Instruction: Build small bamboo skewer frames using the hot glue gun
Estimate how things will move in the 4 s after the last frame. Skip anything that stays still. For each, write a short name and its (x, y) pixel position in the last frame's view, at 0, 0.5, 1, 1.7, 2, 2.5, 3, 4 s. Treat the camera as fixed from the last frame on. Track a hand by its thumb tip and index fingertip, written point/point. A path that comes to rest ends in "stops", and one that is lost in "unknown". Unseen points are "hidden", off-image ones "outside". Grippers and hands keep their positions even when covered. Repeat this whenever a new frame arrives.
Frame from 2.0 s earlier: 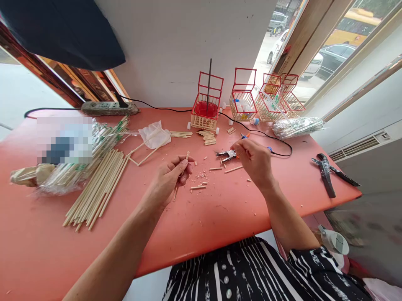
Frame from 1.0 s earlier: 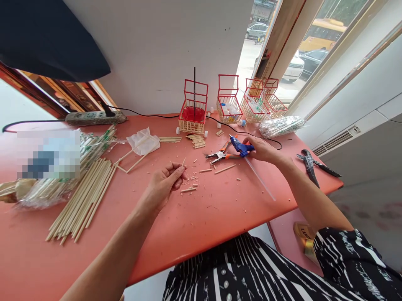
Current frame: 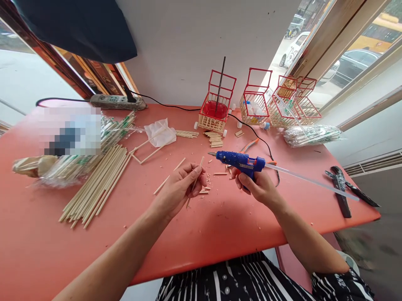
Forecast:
right hand: (239, 174)/(233, 176) (234, 176)/(233, 181) (233, 177)/(233, 180) (232, 178)/(234, 183) (232, 178)/(235, 184) (234, 178)/(237, 184) stops

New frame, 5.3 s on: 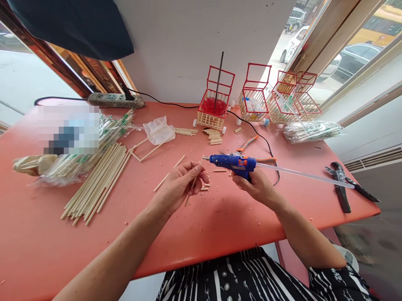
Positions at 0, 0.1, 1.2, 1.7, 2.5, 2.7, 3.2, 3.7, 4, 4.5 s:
blue hot glue gun: (234, 164) (235, 164) (235, 163) (236, 162) (238, 162) (236, 163) (235, 164) (236, 163) (254, 151) (266, 151)
right hand: (232, 176)/(235, 179) (233, 176)/(235, 179) (233, 175)/(237, 179) (235, 173)/(237, 176) (235, 173)/(237, 177) (234, 175)/(237, 178) (234, 175)/(238, 179) (234, 175)/(238, 179) (247, 161)/(246, 158) (274, 155)/(268, 147)

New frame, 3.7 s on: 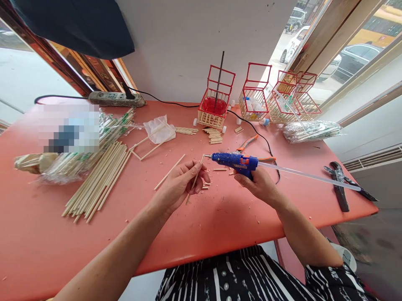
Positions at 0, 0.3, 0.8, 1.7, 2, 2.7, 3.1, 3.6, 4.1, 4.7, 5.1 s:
blue hot glue gun: (236, 162) (253, 150) (265, 150) (262, 152) stops
long bamboo skewer: (195, 179) (195, 176) (191, 176) (193, 177) (195, 178) (204, 184) (205, 186) (206, 187) stops
left hand: (204, 163)/(204, 171) (202, 162)/(203, 169) (199, 162)/(200, 166) (203, 163)/(201, 168) (204, 164)/(203, 169) (213, 173)/(210, 177) stops
right hand: (234, 174)/(238, 177) (246, 160)/(246, 158) (273, 155)/(268, 146) (224, 172)/(222, 169) (226, 168)/(222, 171) (229, 163)/(227, 167) (226, 164)/(225, 168) stops

